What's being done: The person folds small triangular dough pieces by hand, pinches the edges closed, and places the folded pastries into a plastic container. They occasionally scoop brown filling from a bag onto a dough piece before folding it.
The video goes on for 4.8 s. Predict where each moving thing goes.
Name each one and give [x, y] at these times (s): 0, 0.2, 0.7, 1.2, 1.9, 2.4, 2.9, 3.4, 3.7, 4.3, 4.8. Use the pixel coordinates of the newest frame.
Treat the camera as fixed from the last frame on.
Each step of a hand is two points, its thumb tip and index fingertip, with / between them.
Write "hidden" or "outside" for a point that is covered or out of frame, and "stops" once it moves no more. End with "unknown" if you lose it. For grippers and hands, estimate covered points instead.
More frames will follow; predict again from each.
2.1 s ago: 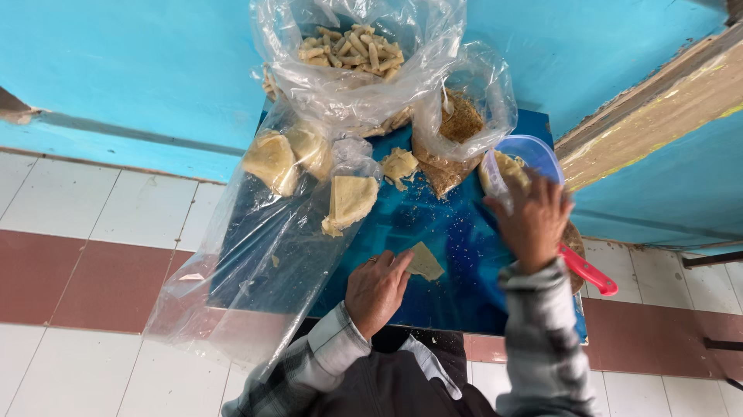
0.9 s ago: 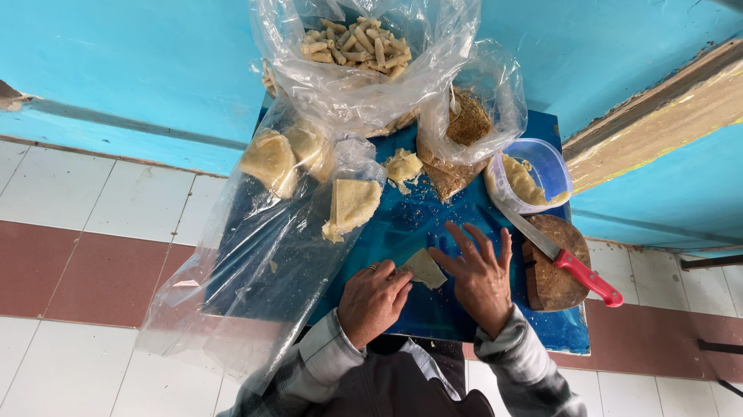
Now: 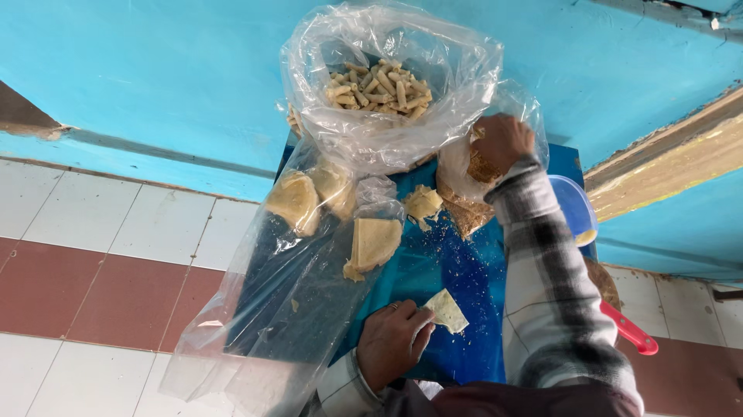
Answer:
small white plastic spoon: [481, 145] [484, 150] [486, 160] [485, 159] [491, 198] [455, 305] [450, 315] [450, 317] [486, 273] [477, 140] [477, 140]
left hand: [432, 328]/[432, 316] [433, 331]/[432, 318] [429, 328]/[429, 318] [427, 325]/[426, 317] [419, 320]/[421, 312] [417, 306]/[416, 297] [423, 314]/[424, 294] [425, 319]/[422, 302] [425, 315]/[425, 306] [412, 310]/[403, 302] [412, 304]/[403, 302]
right hand: [473, 140]/[475, 132] [476, 138]/[483, 136] [489, 162]/[483, 152] [498, 154]/[490, 153] [510, 199]/[498, 195] [464, 314]/[456, 300] [465, 335]/[453, 320] [469, 341]/[458, 327] [507, 297]/[503, 298] [485, 239]/[491, 238] [450, 313]/[457, 308]

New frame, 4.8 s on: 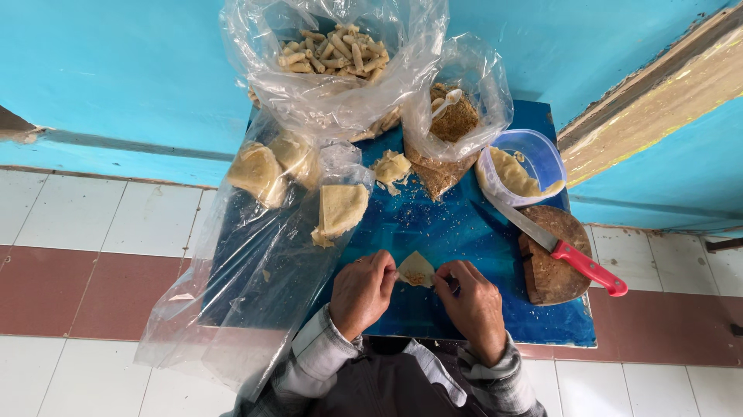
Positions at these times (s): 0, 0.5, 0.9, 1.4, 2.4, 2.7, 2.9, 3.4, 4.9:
left hand: [397, 273]/[388, 271] [408, 280]/[406, 270] [408, 296]/[411, 277] [409, 285]/[404, 281] [409, 269]/[404, 268] [408, 274]/[402, 268] [406, 271]/[408, 266] [408, 264]/[407, 261] [423, 253]/[412, 256]
right hand: [435, 278]/[442, 273] [427, 286]/[438, 273] [423, 300]/[420, 280] [415, 280]/[418, 270] [424, 274]/[419, 263] [417, 270]/[418, 262] [417, 265]/[418, 259] [422, 259]/[422, 256] [378, 137]/[372, 119]

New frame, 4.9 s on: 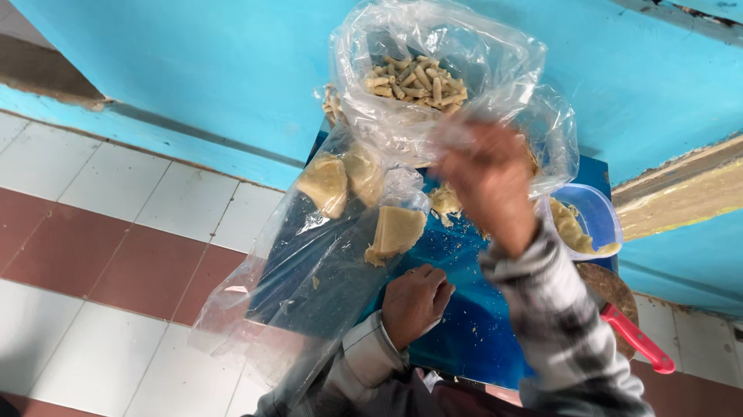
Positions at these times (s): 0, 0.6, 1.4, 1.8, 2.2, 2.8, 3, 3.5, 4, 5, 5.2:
small white plastic spoon: [508, 145] [508, 145] [508, 145] [508, 145] [508, 145] [508, 145] [508, 145] [508, 145] [508, 145] [509, 172] [519, 162]
triangular dough wrapper: hidden [402, 204] [458, 297] stops
left hand: [452, 287]/[441, 287] [434, 266]/[430, 247] [422, 318]/[431, 307] [427, 317]/[434, 307] [430, 316]/[436, 307] [428, 315]/[435, 306] [428, 317]/[434, 307] [428, 316]/[435, 306] [429, 315]/[435, 307] [427, 311]/[433, 302] [426, 308]/[433, 303]
right hand: [435, 167]/[435, 149] [415, 204]/[414, 201] [516, 271]/[527, 255] [537, 247]/[547, 243] [548, 246]/[569, 230] [485, 298]/[461, 272] [475, 303]/[450, 281] [485, 304]/[457, 277] [552, 215]/[548, 196] [527, 159]/[524, 155] [541, 154]/[537, 151]

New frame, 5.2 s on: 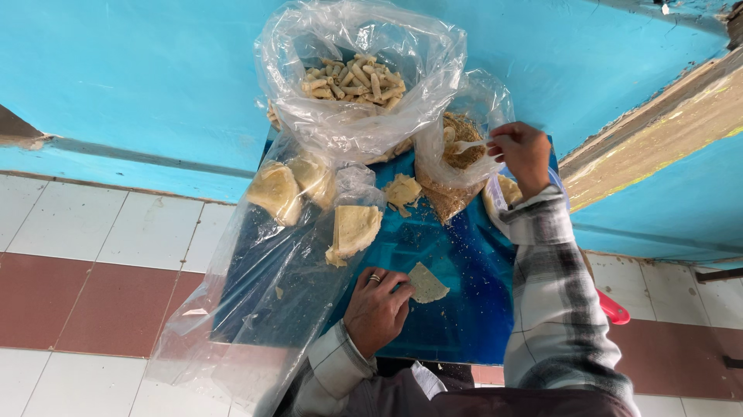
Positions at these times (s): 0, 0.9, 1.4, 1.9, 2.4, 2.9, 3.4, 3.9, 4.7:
small white plastic spoon: [471, 145] [497, 153] [483, 153] [437, 265] [432, 278] [434, 283] [446, 222] [458, 157] [457, 155]
triangular dough wrapper: [427, 284] [427, 284] [427, 284] [424, 281] [417, 278] [417, 280] [423, 281] [422, 278] [415, 275]
left hand: [405, 300]/[411, 293] [400, 281]/[406, 275] [399, 274]/[405, 271] [405, 270]/[405, 247] [403, 283]/[405, 259] [399, 288]/[400, 270] [412, 289]/[412, 283] [407, 278]/[410, 268] [379, 278]/[379, 266]
right hand: [493, 135]/[489, 132] [514, 142]/[509, 139] [514, 161]/[510, 157] [467, 265]/[460, 260] [461, 284]/[455, 280] [465, 292]/[459, 287] [531, 212]/[520, 207] [468, 199]/[464, 178] [599, 279]/[585, 259]

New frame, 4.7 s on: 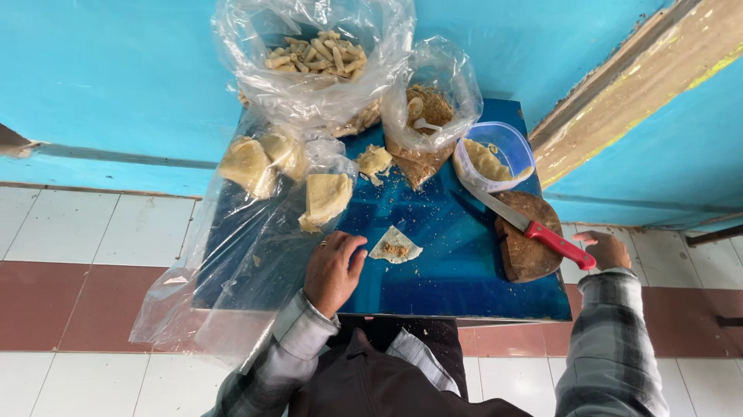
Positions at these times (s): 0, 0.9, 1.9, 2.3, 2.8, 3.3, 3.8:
left hand: [365, 254]/[363, 241] [382, 252]/[368, 248] [396, 270]/[397, 250] [384, 268]/[394, 257] [392, 258]/[389, 256] [397, 254]/[391, 250] [394, 246]/[389, 243]
right hand: [582, 242]/[568, 225] [453, 257]/[456, 248] [411, 264]/[413, 244] [405, 272]/[402, 253] [399, 253]/[403, 243] [404, 254]/[401, 246] [406, 257]/[405, 250]

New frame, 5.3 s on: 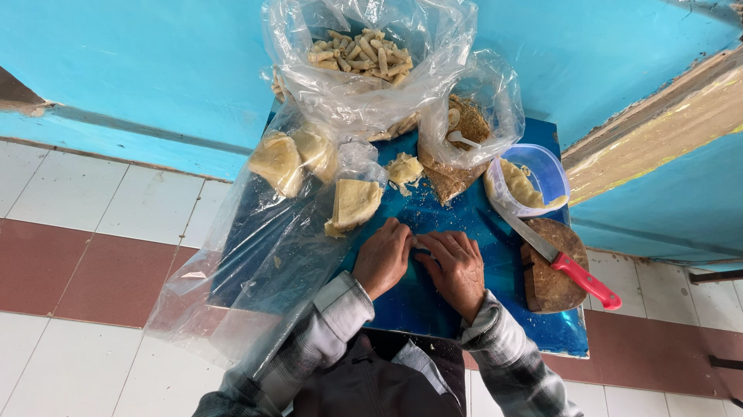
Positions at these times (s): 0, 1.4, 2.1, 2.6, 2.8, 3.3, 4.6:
triangular dough wrapper: hidden hidden [361, 195] [425, 219] [419, 257] [422, 262] [422, 262]
left hand: [410, 240]/[405, 241] [423, 261]/[415, 260] [408, 248]/[402, 241] [379, 242]/[379, 226] [397, 267]/[405, 252] [402, 282]/[408, 275] [399, 281]/[403, 272]
right hand: [420, 258]/[419, 239] [367, 208]/[364, 203] [368, 194]/[367, 188] [436, 219]/[435, 215] [418, 285]/[415, 272] [502, 208]/[519, 203] [453, 259]/[431, 232]

